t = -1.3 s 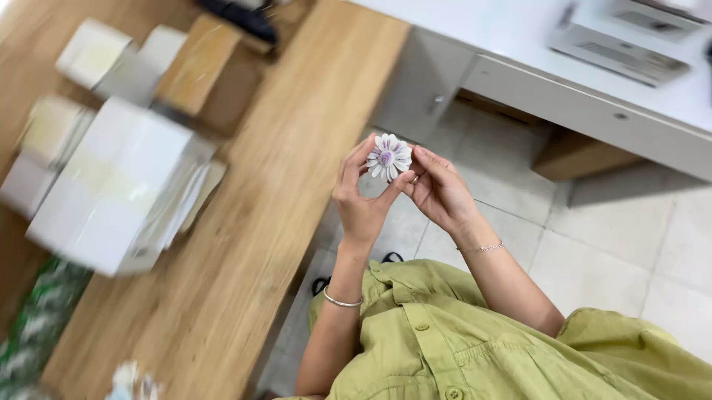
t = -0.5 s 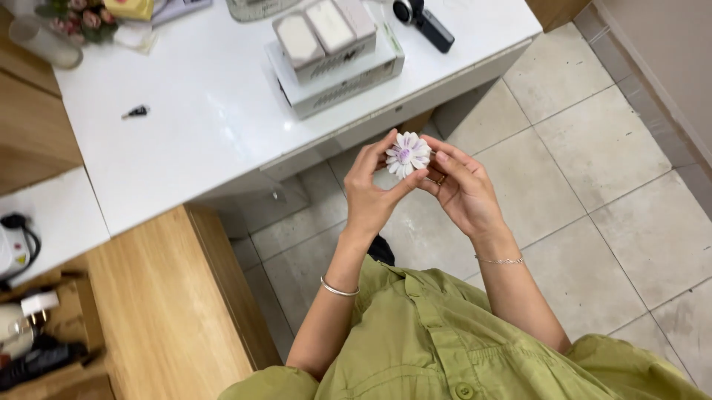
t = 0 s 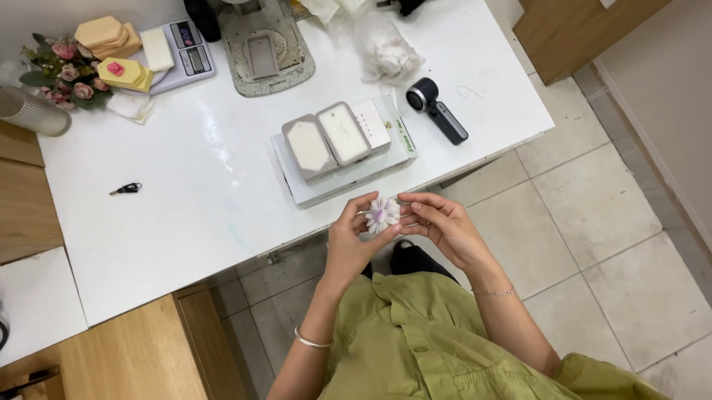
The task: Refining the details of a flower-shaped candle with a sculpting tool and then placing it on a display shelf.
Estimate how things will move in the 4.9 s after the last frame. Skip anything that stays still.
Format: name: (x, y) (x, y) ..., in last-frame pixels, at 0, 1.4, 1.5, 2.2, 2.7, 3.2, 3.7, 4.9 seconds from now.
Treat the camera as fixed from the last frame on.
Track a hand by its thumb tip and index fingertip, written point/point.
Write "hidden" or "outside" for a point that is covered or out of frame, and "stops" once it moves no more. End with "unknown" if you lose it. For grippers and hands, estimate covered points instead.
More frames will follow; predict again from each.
white and purple flower candle: (382, 214) (345, 134) (345, 131) (300, 113) (240, 110) (191, 153) (181, 163) (175, 125)
yellow-handled sculpting tool with white blade: hidden outside outside outside (299, 69) (235, 162) (234, 170) (228, 125)
cream latex gloves: (332, 9) (317, 9) (333, 31) stops
left hand: (398, 227)/(377, 194) (361, 136)/(327, 127) (364, 133)/(325, 125) (312, 112)/(283, 103) (248, 114)/(223, 86) (223, 165)/(163, 131) (225, 174)/(147, 132) (210, 135)/(146, 102)
right hand: (417, 205)/(401, 197) (308, 3)/(306, 0) outside outside (316, 72)/(296, 59) (252, 171)/(233, 150) (252, 176)/(233, 157) (253, 128)/(218, 107)

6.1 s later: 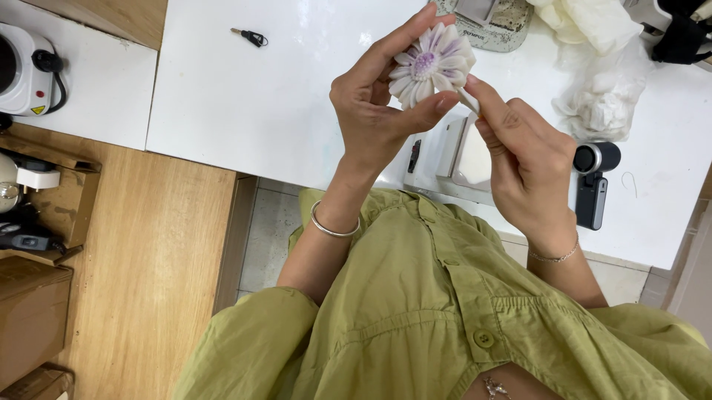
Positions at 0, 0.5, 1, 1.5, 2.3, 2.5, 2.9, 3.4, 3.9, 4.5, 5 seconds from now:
yellow-handled sculpting tool with white blade: (472, 106) (461, 109) (486, 88) (470, 96) (462, 99) (463, 98) (470, 101) (468, 104) (493, 96) (474, 106) (482, 101)
left hand: (457, 96)/(425, 20) (451, 97)/(422, 21) (435, 91)/(432, 22) (449, 102)/(430, 22) (449, 110)/(435, 26) (451, 108)/(438, 25) (448, 107)/(426, 21) (455, 117)/(433, 31) (457, 104)/(429, 28) (452, 113)/(427, 27) (445, 99)/(433, 37)
right hand: (479, 116)/(473, 78) (472, 125)/(467, 86) (489, 104)/(483, 70) (479, 109)/(472, 73) (472, 119)/(464, 80) (470, 119)/(464, 84) (476, 116)/(473, 82) (474, 119)/(468, 88) (496, 109)/(515, 83) (476, 119)/(477, 91) (480, 120)/(483, 85)

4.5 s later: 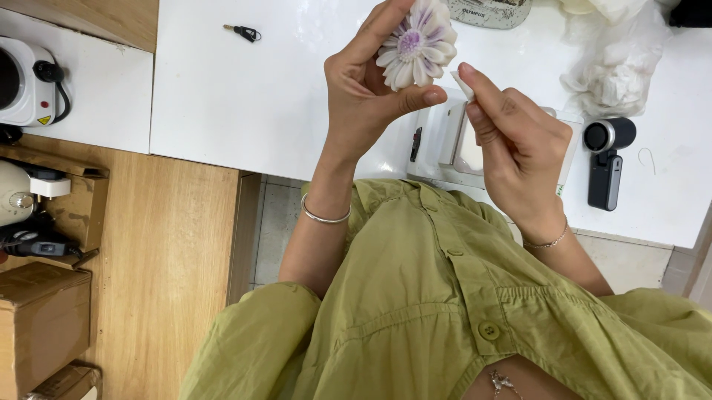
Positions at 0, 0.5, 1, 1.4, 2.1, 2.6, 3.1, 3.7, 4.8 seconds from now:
white and purple flower candle: (416, 43) (422, 36) (422, 39) (424, 41) (422, 34) (424, 35) (424, 36) (413, 26) (431, 40)
yellow-handled sculpting tool with white blade: (465, 89) (473, 83) (468, 83) (470, 81) (472, 77) (466, 74) (465, 73) (460, 74) (459, 84)
left hand: (443, 97)/(410, 8) (435, 83)/(417, 18) (443, 82)/(419, 19) (446, 81)/(422, 22) (445, 73)/(420, 16) (449, 74)/(423, 17) (449, 73)/(421, 15) (411, 54)/(414, 12) (445, 86)/(431, 23)
right hand: (468, 102)/(466, 73) (472, 103)/(473, 66) (468, 100)/(470, 74) (471, 96)/(473, 69) (473, 93)/(476, 66) (467, 90)/(468, 57) (468, 92)/(469, 59) (465, 92)/(466, 56) (459, 100)/(459, 68)

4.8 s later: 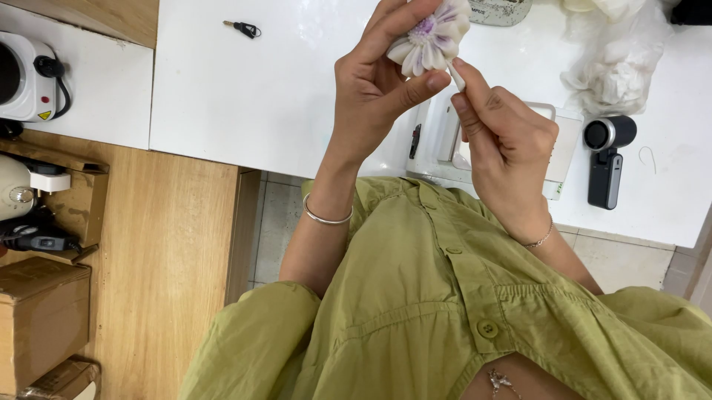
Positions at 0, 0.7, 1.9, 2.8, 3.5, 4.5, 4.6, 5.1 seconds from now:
white and purple flower candle: (429, 36) (429, 30) outside hidden (358, 137) (362, 83) (369, 70) (374, 58)
yellow-handled sculpting tool with white blade: (457, 80) (466, 76) (418, 92) (423, 87) (417, 127) (401, 117) (403, 111) (402, 97)
left hand: (443, 82)/(429, 18) (441, 69)/(430, 16) outside unknown
right hand: (457, 96)/(457, 64) (467, 91)/(465, 57) (419, 105)/(412, 89) (424, 99)/(422, 85) (421, 135)/(413, 121) (404, 137)/(406, 134) (403, 137)/(405, 120) (403, 119)/(405, 95)

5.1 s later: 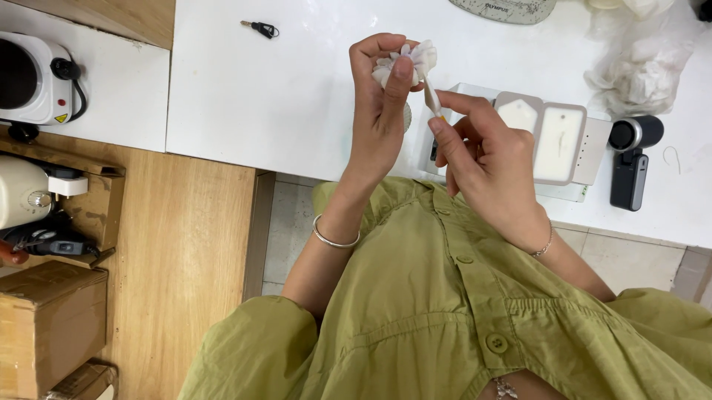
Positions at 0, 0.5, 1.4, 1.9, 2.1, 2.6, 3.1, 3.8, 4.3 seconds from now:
white and purple flower candle: (406, 64) (408, 67) (408, 68) (403, 69) (403, 66) (396, 68) stops
yellow-handled sculpting tool with white blade: (434, 103) (429, 104) (439, 100) (425, 104) (422, 109) (420, 109) (415, 112) stops
left hand: (399, 67)/(400, 49) (401, 68)/(401, 50) (399, 67)/(400, 50) (388, 61)/(403, 48) (391, 65)/(399, 49) (392, 75)/(390, 51) (388, 76)/(387, 53) (388, 78)/(385, 55) (392, 81)/(388, 58)
right hand: (436, 126)/(436, 102) (434, 126)/(429, 104) (440, 119)/(434, 98) (426, 126)/(423, 107) (422, 129)/(421, 106) (421, 128)/(421, 104) (420, 131)/(418, 107) stops

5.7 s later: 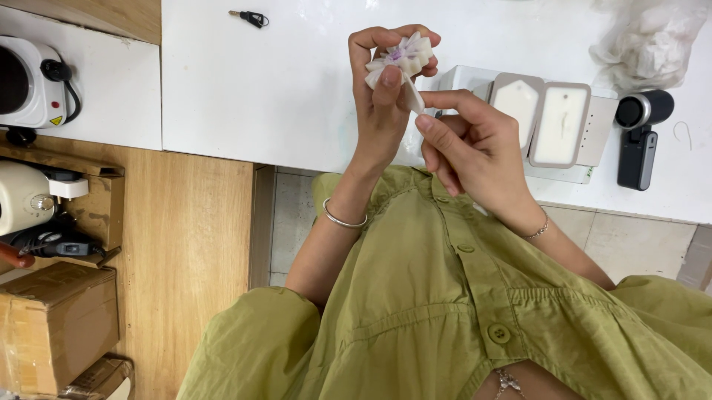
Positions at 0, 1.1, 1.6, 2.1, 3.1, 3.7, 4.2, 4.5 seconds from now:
yellow-handled sculpting tool with white blade: (414, 100) (413, 105) (413, 104) (419, 102) (432, 94) stops
left hand: (391, 69)/(393, 46) (394, 71)/(394, 50) (381, 82)/(392, 51) (394, 70)/(393, 43) (406, 73)/(394, 60) (396, 77)/(388, 57) (401, 77)/(389, 59) (405, 78)/(389, 60)
right hand: (424, 121)/(413, 107) (419, 126)/(411, 104) (420, 125)/(413, 98) (424, 121)/(416, 100) (434, 108)/(436, 78) (431, 115)/(432, 85) (429, 117)/(425, 89) (431, 115)/(427, 89)

